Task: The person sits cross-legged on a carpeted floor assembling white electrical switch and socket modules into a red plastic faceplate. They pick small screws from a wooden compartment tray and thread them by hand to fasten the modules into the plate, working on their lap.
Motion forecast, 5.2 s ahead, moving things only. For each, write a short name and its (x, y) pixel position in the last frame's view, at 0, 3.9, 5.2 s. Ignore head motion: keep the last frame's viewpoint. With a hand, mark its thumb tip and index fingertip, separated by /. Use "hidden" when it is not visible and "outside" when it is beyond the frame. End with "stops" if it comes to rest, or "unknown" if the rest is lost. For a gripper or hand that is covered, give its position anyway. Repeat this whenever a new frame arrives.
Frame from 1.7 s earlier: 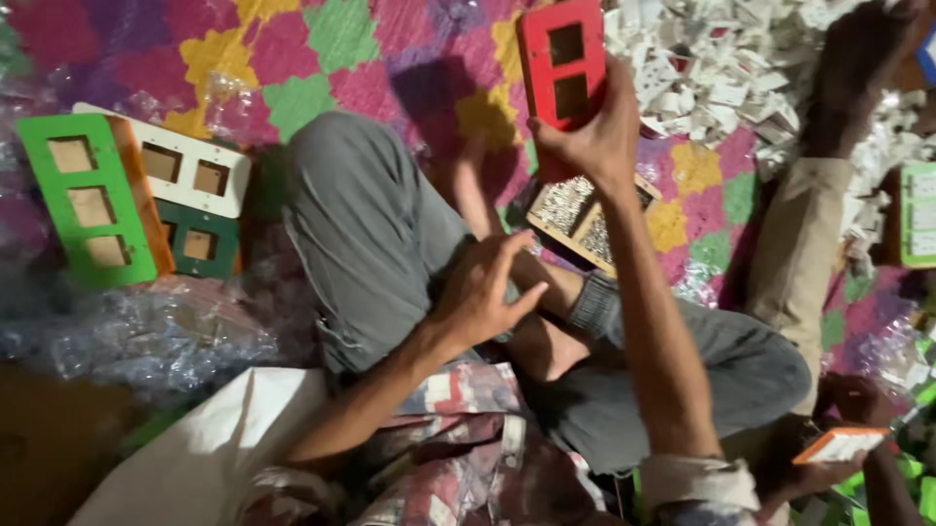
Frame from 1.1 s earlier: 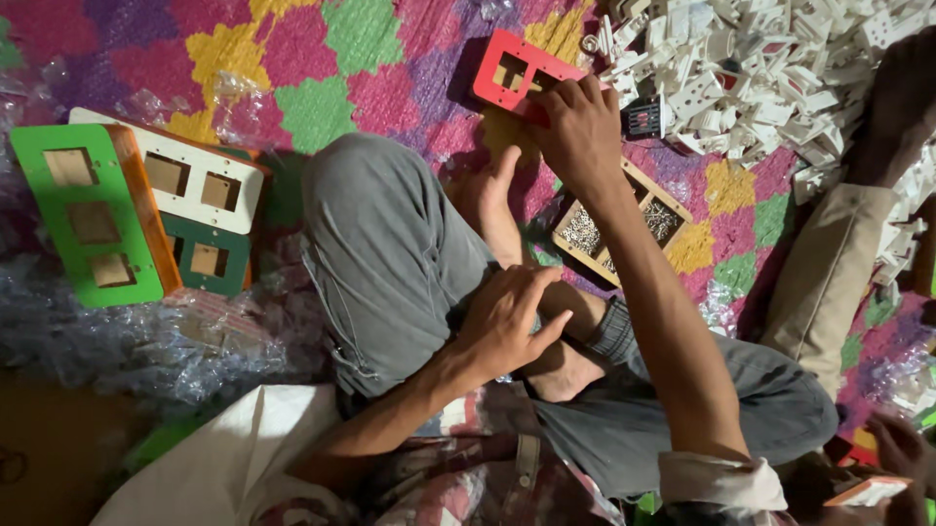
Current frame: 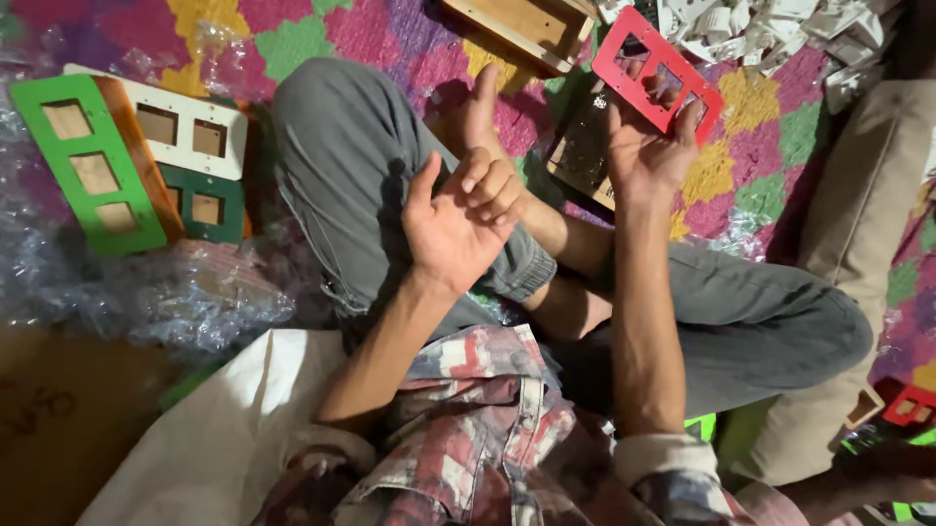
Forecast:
red plastic faceplate: (657, 77) (600, 187) (648, 188)
left hand: (435, 152)/(464, 188) (552, 180)/(568, 193) (569, 184)/(594, 190)
right hand: (705, 93)/(675, 85) (792, 12)/outside (624, 247)/(661, 226)

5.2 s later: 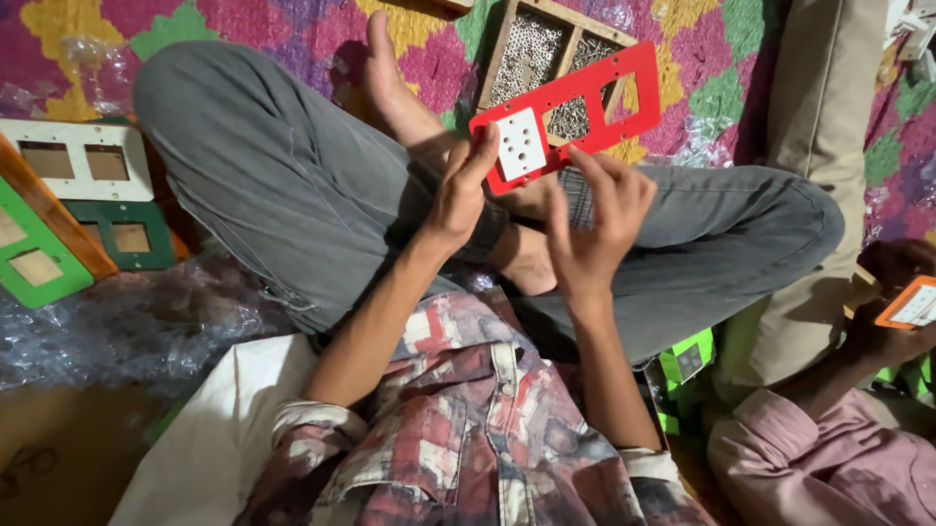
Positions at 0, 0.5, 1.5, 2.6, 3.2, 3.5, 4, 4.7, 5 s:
red plastic faceplate: (566, 117) (577, 123) (574, 118) (572, 158) (581, 179) (568, 184) (556, 184) stops
white socket module: (519, 143) (531, 153) (534, 167) (525, 168) (536, 181) (529, 183) (518, 183) stops
left hand: (487, 129)/(517, 131) (499, 142)/(542, 105) (502, 139)/(535, 108) (525, 157)/(544, 125) (540, 177)/(551, 146) (535, 178)/(544, 145) (525, 179)/(530, 156) (520, 178)/(527, 152) (520, 178)/(525, 149)
right hand: (547, 180)/(574, 152) (518, 181)/(560, 151) (517, 181)/(549, 142) (551, 164)/(551, 146) (634, 146)/(651, 124) (596, 89)/(601, 63) (585, 96)/(589, 86) (584, 89)/(583, 79) (602, 72)/(599, 52)

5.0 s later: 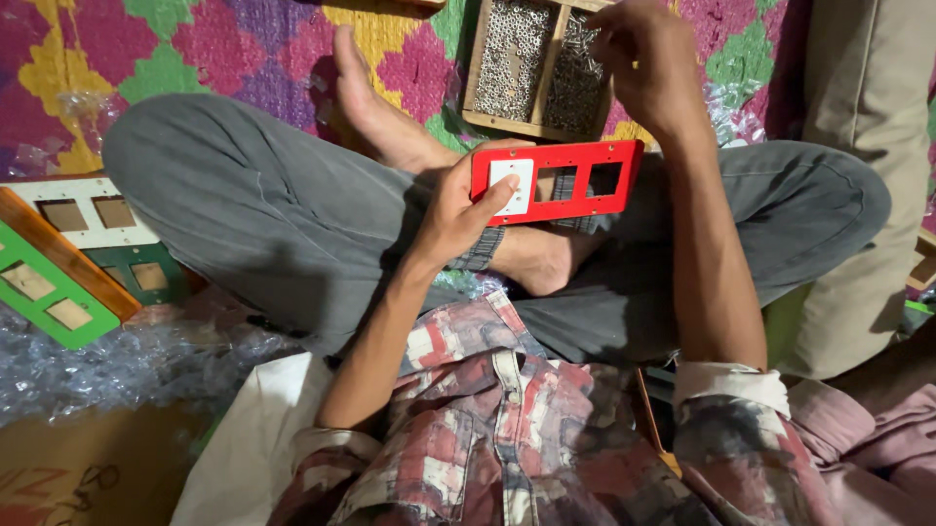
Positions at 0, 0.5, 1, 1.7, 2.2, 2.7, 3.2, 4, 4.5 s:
red plastic faceplate: (556, 183) (556, 181) (556, 179) (558, 177) (546, 186) (561, 174) (592, 162) (419, 66) (399, 78)
white socket module: (509, 186) (512, 185) (512, 183) (513, 188) (518, 198) (500, 181) (531, 165) (447, 143) (435, 138)
left hand: (515, 181)/(520, 148) (517, 179)/(522, 146) (517, 180)/(525, 149) (518, 195)/(526, 149) (525, 201)/(532, 156) (505, 173)/(499, 124) (551, 197)/(528, 136) (399, 161)/(464, 105) (366, 136)/(453, 98)
right hand: (602, 49)/(596, 27) (634, 65)/(655, 46) (636, 112)/(651, 102) (545, 180)/(540, 175) (518, 186)/(556, 137) (641, 140)/(618, 142) (682, 141)/(659, 150) (516, 74)/(516, 52) (512, 85)/(512, 77)

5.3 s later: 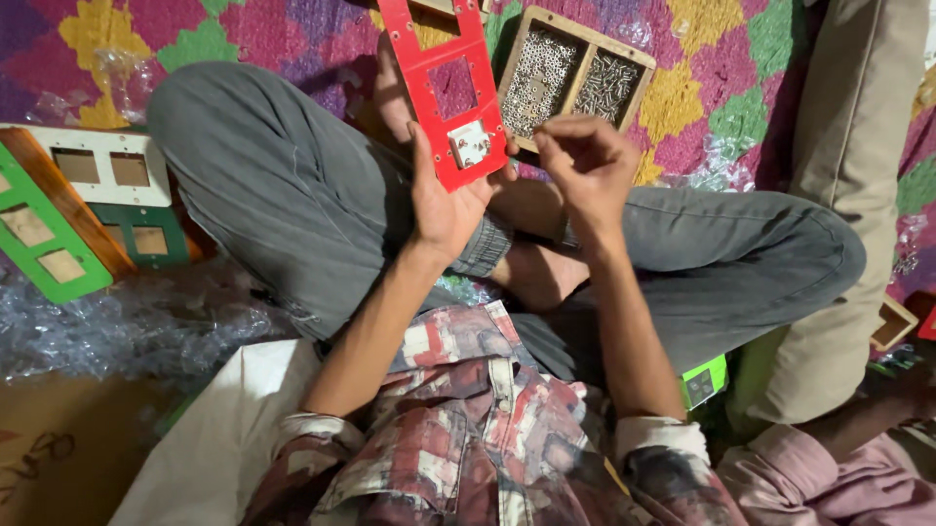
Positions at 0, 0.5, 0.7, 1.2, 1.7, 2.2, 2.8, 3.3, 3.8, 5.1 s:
left hand: (409, 125)/(492, 115) (416, 126)/(483, 103) (416, 126)/(484, 105) (414, 125)/(476, 95) (414, 126)/(475, 98) (412, 125)/(484, 109) (411, 126)/(483, 108) (410, 125)/(473, 96) (410, 121)/(478, 99) (409, 121)/(486, 110)
right hand: (541, 138)/(548, 131) (507, 150)/(509, 134) (507, 150)/(506, 135) (513, 148)/(519, 132) (503, 148)/(505, 131) (502, 146)/(504, 127) (502, 145)/(511, 131) (514, 142)/(521, 132) (503, 148)/(508, 132) (502, 148)/(508, 130)

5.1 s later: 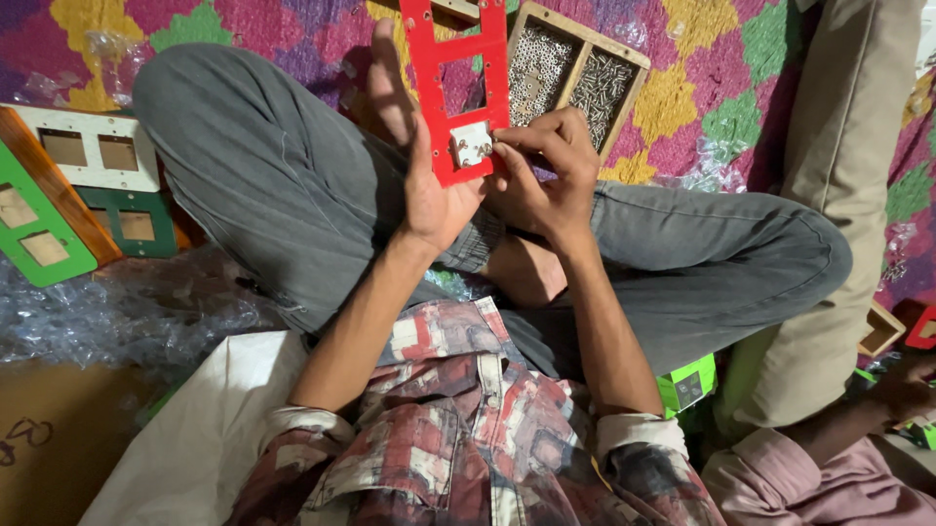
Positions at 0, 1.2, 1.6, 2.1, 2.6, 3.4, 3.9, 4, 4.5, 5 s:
red plastic faceplate: (461, 83) (446, 80) (445, 80) (446, 78) (445, 79) (494, 80) (500, 85) (503, 88) (497, 91) (502, 100)
white socket module: (471, 145) (460, 139) (459, 140) (460, 138) (458, 138) (483, 141) (489, 147) (492, 149) (488, 156) (492, 159)
left hand: (409, 119)/(486, 110) (393, 115)/(471, 104) (393, 112)/(464, 96) (396, 117)/(459, 93) (393, 110)/(455, 87) (465, 156)/(447, 104) (493, 139)/(499, 115) (499, 140)/(506, 122) (497, 147)/(503, 129) (502, 152)/(506, 135)
right hand: (500, 148)/(507, 131) (484, 157)/(493, 128) (483, 159)/(497, 138) (479, 162)/(496, 133) (480, 161)/(494, 133) (487, 169)/(504, 117) (497, 164)/(510, 108) (515, 151)/(524, 101) (572, 134)/(580, 116) (579, 121)/(584, 119)

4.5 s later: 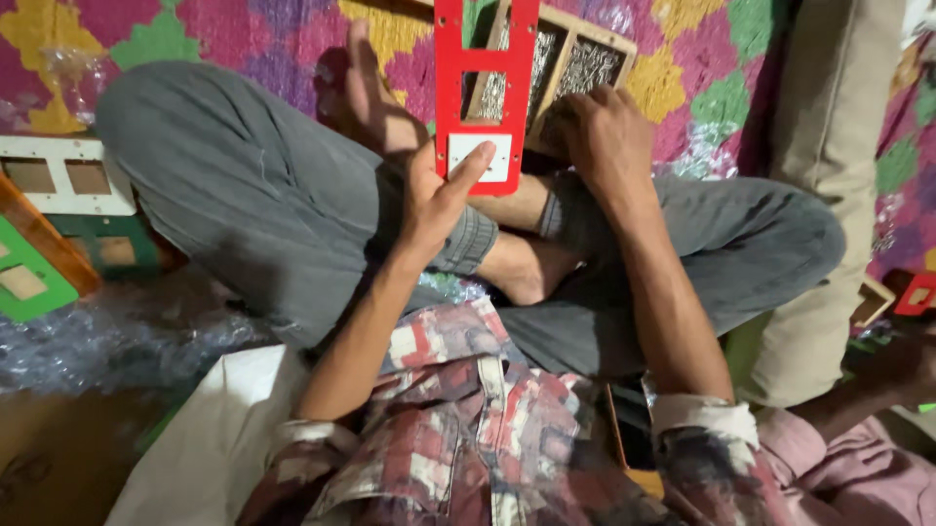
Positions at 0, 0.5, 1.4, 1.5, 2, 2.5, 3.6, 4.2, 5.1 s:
red plastic faceplate: (484, 91) (489, 99) (486, 95) (486, 95) (486, 92) (492, 94) (491, 86) (496, 192) (451, 156)
white socket module: (478, 158) (483, 161) (480, 159) (479, 159) (479, 156) (484, 158) (494, 146) (547, 211) (449, 103)
left hand: (488, 148)/(492, 129) (492, 153)/(495, 135) (489, 150)/(493, 133) (489, 151)/(492, 134) (489, 149)/(491, 131) (497, 149)/(494, 132) (487, 148)/(430, 88) (510, 244)/(557, 189) (420, 128)/(468, 107)
right hand: (562, 126)/(569, 108) (567, 112)/(573, 110) (565, 111)/(575, 105) (573, 114)/(578, 112) (588, 94)/(582, 84) (513, 171)/(516, 157) (523, 145)/(521, 140) (561, 171)/(554, 163) (521, 87)/(516, 74)

